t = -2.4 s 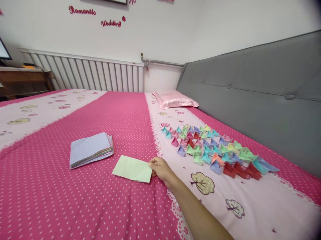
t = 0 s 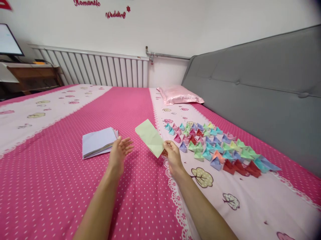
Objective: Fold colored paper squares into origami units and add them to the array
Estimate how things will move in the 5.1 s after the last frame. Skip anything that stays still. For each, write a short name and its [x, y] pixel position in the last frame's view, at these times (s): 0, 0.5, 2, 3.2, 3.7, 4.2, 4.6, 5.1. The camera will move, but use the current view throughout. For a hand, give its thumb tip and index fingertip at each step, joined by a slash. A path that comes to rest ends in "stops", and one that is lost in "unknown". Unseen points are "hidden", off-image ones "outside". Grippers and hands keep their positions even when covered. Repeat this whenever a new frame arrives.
light green origami paper: [150, 138] [137, 147] [135, 150] [142, 148] [143, 144] [145, 142] stops
left hand: [121, 136]/[130, 138] [140, 142]/[139, 138] [129, 141]/[130, 139] [141, 145]/[143, 140] [150, 152]/[152, 145] [151, 150]/[153, 145] [151, 150]/[151, 151] [152, 150]/[152, 154]
right hand: [164, 143]/[164, 144] [154, 149]/[155, 150] [151, 155]/[151, 156] [154, 155]/[149, 150] [153, 151]/[150, 150] [156, 148]/[161, 149] [158, 146]/[163, 143] [153, 149]/[153, 151]

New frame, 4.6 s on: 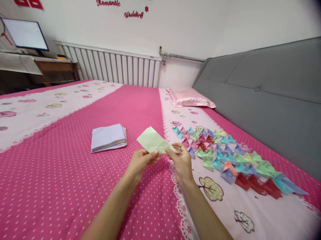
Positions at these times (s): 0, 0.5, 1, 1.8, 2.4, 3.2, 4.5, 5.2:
light green origami paper: [154, 142] [155, 143] [153, 142] [157, 147] [167, 156] [168, 160] [160, 168] [158, 164]
left hand: [159, 151]/[160, 152] [161, 151]/[160, 156] [159, 150]/[157, 157] [160, 157]/[157, 162] [165, 161]/[163, 163] [166, 161]/[165, 163] [163, 156]/[162, 152] [161, 154]/[160, 156]
right hand: [167, 149]/[173, 145] [162, 151]/[161, 152] [170, 147]/[171, 151] [185, 141]/[183, 140] [171, 152]/[170, 145] [175, 146]/[176, 141] [166, 159]/[164, 160] [165, 156]/[164, 156]

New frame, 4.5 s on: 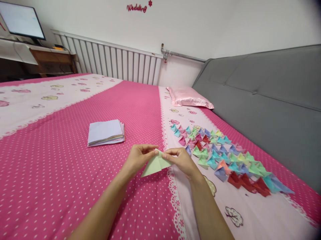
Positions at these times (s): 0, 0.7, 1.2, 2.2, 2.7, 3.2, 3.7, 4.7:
light green origami paper: [156, 164] [155, 160] [152, 154] [161, 148] [167, 164] [167, 168] [164, 157] [158, 154]
left hand: [160, 152]/[159, 149] [158, 150]/[157, 153] [150, 144]/[149, 146] [161, 151]/[159, 154] [165, 163]/[163, 169] [166, 167]/[163, 172] [160, 148]/[162, 158] [153, 143]/[159, 148]
right hand: [163, 155]/[161, 156] [162, 152]/[160, 152] [170, 147]/[169, 147] [161, 148]/[161, 148] [162, 155]/[163, 155] [166, 148]/[168, 156] [178, 139]/[174, 148] [169, 143]/[165, 142]

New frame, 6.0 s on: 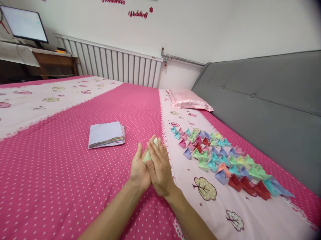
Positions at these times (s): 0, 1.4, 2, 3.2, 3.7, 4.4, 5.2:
light green origami paper: [149, 154] hidden [182, 189] [153, 159] [158, 164] [161, 165] [166, 154]
left hand: [143, 143]/[156, 137] [171, 168]/[173, 151] [205, 210]/[183, 156] [154, 143]/[155, 148] [157, 146]/[160, 150] [156, 146]/[158, 145] [166, 157]/[165, 144]
right hand: [149, 160]/[148, 142] [186, 158]/[178, 136] [198, 147]/[189, 133] [162, 151]/[159, 148] [165, 149]/[162, 147] [153, 162]/[156, 148] [167, 153]/[165, 145]

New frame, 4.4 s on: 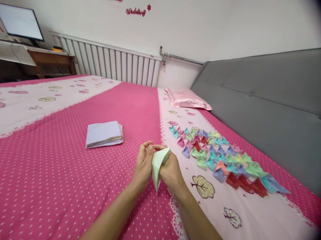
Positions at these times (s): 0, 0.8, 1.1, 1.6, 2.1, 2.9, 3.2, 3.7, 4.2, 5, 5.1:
light green origami paper: [159, 164] [163, 153] [161, 156] [161, 153] [162, 156] [166, 160] [171, 159] [164, 164] [161, 155] [167, 169] [167, 168]
left hand: [153, 145]/[155, 144] [164, 156]/[162, 143] [159, 156]/[159, 143] [156, 154]/[157, 138] [163, 152]/[156, 138] [163, 152]/[166, 151] [164, 153]/[166, 146] [168, 157]/[166, 167] [162, 151]/[164, 156] [172, 161]/[164, 173] [171, 159]/[165, 170]
right hand: [151, 162]/[153, 147] [165, 152]/[163, 144] [165, 155]/[158, 143] [167, 161]/[159, 142] [170, 155]/[167, 139] [169, 147]/[165, 148] [173, 145]/[170, 148] [164, 152]/[161, 152] [169, 150]/[166, 151] [164, 155]/[162, 155] [166, 153]/[164, 155]

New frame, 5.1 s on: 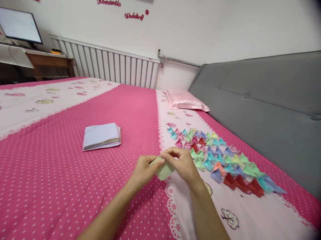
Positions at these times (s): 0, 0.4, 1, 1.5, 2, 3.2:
light green origami paper: [164, 169] [164, 167] [173, 157] [162, 163] [157, 155] [154, 155]
left hand: [167, 160]/[162, 172] [163, 157]/[165, 168] [158, 154]/[163, 153] [165, 160]/[165, 167] [156, 150]/[159, 153] [153, 150]/[155, 152]
right hand: [162, 155]/[161, 157] [164, 152]/[161, 155] [178, 142]/[175, 144] [165, 150]/[162, 150] [166, 152]/[165, 147] [164, 162]/[159, 154]

